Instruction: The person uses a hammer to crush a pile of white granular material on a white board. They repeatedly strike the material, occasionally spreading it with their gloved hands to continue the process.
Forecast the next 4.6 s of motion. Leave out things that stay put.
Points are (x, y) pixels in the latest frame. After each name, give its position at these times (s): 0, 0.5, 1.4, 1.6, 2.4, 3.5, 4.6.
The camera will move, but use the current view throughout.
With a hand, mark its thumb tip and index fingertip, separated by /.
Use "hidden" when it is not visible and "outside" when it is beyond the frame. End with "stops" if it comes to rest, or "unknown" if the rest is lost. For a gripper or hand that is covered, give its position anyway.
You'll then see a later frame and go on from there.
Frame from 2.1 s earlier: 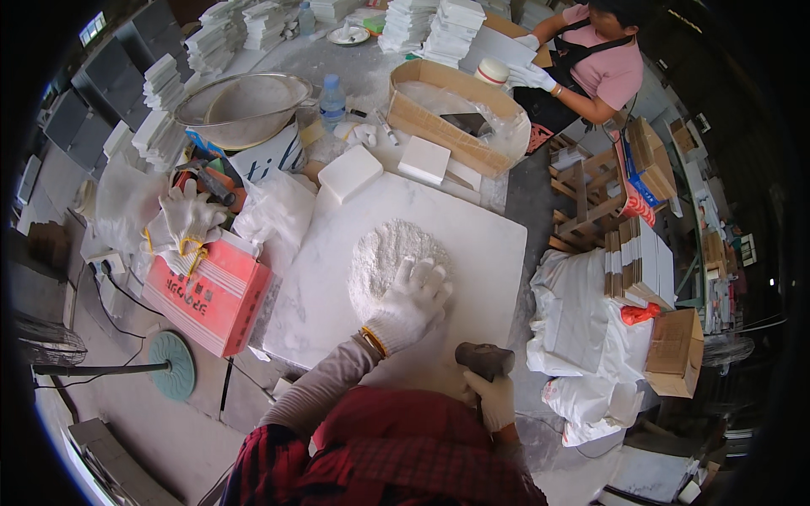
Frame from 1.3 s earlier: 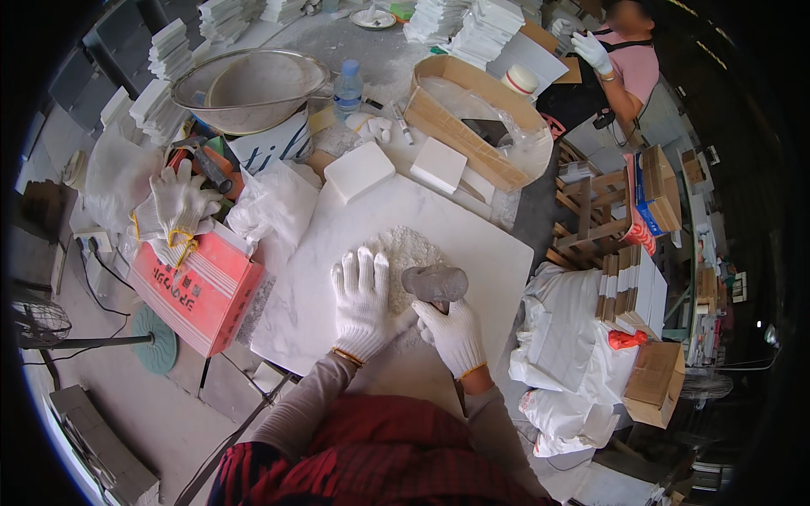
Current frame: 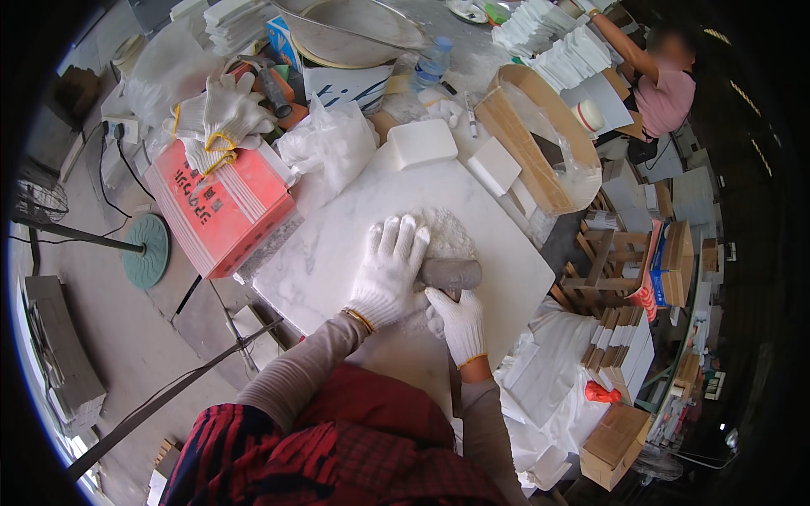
short-handled sledge hammer: (451, 276) (450, 275) (443, 277) (447, 276) (365, 225) (464, 299) (473, 319)
left hand: (425, 289)/(421, 229) (426, 287)/(420, 227) (359, 261)/(341, 218) (330, 267)/(325, 236) (326, 262)/(313, 226) (392, 309)/(394, 263) (420, 310)/(421, 253)
right hand: (430, 289)/(434, 291) (429, 287)/(433, 289) (422, 290)/(430, 286) (426, 290)/(432, 289) (353, 250)/(368, 247) (439, 313)/(443, 313) (450, 330)/(453, 330)

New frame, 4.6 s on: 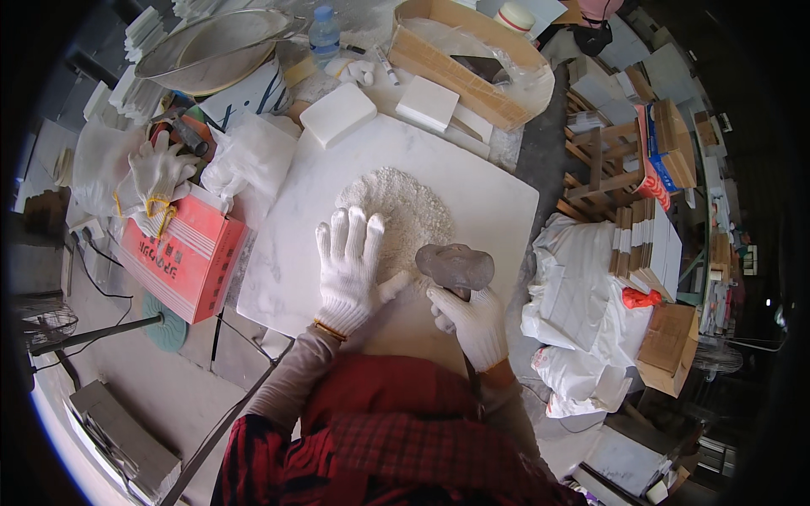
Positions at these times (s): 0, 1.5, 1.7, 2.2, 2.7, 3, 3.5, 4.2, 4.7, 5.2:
short-handled sledge hammer: (454, 269) (418, 234) (425, 241) (425, 242) (425, 244) (424, 233) (422, 235) (416, 246) stops
left hand: (402, 277)/(377, 221) (400, 257)/(367, 203) (401, 254)/(369, 203) (399, 256)/(367, 202) stops
right hand: (433, 289)/(438, 288) (398, 255)/(406, 256) (403, 256)/(413, 250) (401, 261)/(414, 253) (402, 261)/(412, 260) (401, 255)/(410, 255) (398, 258)/(406, 258) stops

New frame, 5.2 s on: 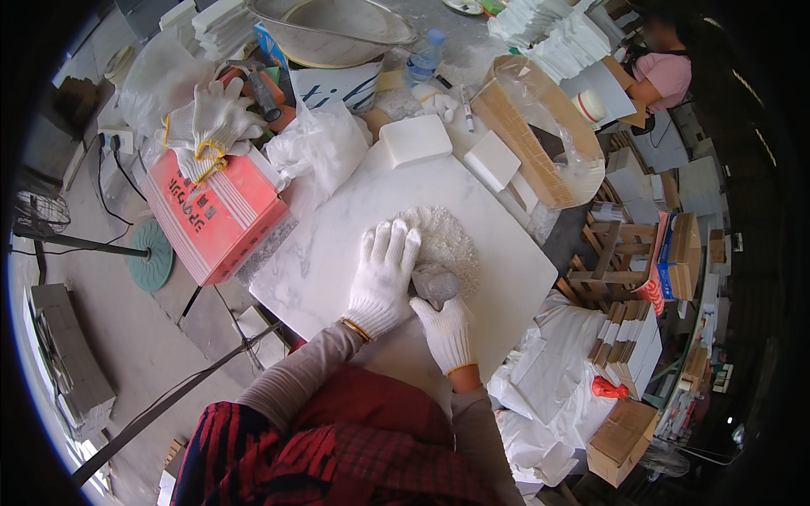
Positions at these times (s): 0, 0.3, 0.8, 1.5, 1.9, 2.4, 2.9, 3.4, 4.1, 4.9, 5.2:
short-handled sledge hammer: (435, 286) (450, 279) (449, 281) (440, 283) (457, 282) (455, 282) (459, 278) (455, 279) (436, 282) (454, 281) (437, 276)

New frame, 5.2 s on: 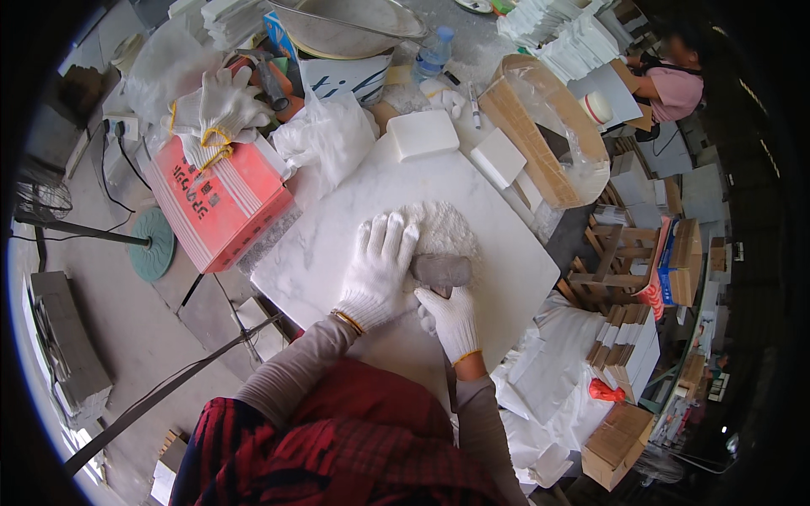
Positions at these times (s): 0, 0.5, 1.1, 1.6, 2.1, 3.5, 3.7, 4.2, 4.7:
short-handled sledge hammer: (442, 272) (442, 274) (419, 270) (419, 264) (414, 261) (428, 278) (436, 273) (444, 274) (446, 276)
left hand: (418, 287)/(411, 224) (420, 291)/(410, 226) (404, 276)/(399, 227) (418, 281)/(411, 224) (398, 282)/(405, 225) (418, 289)/(410, 230) stops
right hand: (418, 289)/(423, 288) (419, 291)/(423, 291) (407, 288)/(422, 282) (401, 278)/(413, 276) (397, 279)/(409, 276) (410, 289)/(429, 288) (412, 289)/(420, 296) (419, 287)/(419, 296) (420, 288)/(424, 290)

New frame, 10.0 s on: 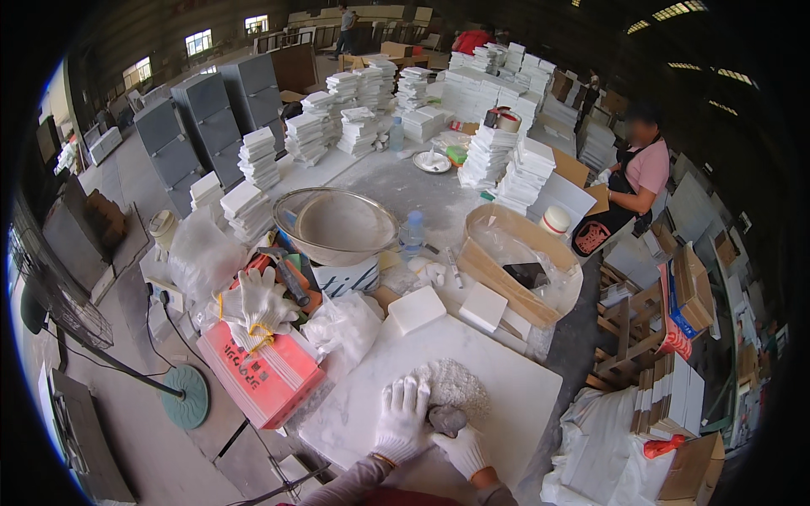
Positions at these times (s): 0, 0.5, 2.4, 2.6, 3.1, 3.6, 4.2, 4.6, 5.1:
short-handled sledge hammer: (447, 420) (445, 419) (457, 413) (449, 414) (453, 412) (453, 412) (459, 412) (446, 416) (481, 403)
right hand: (436, 434)/(446, 432) (431, 433)/(446, 432) (438, 429)/(449, 427) (431, 431)/(438, 430) (434, 430)/(441, 432) (437, 428)/(442, 431) (439, 428)/(443, 429) (432, 432)/(440, 430) (460, 417)/(467, 416)

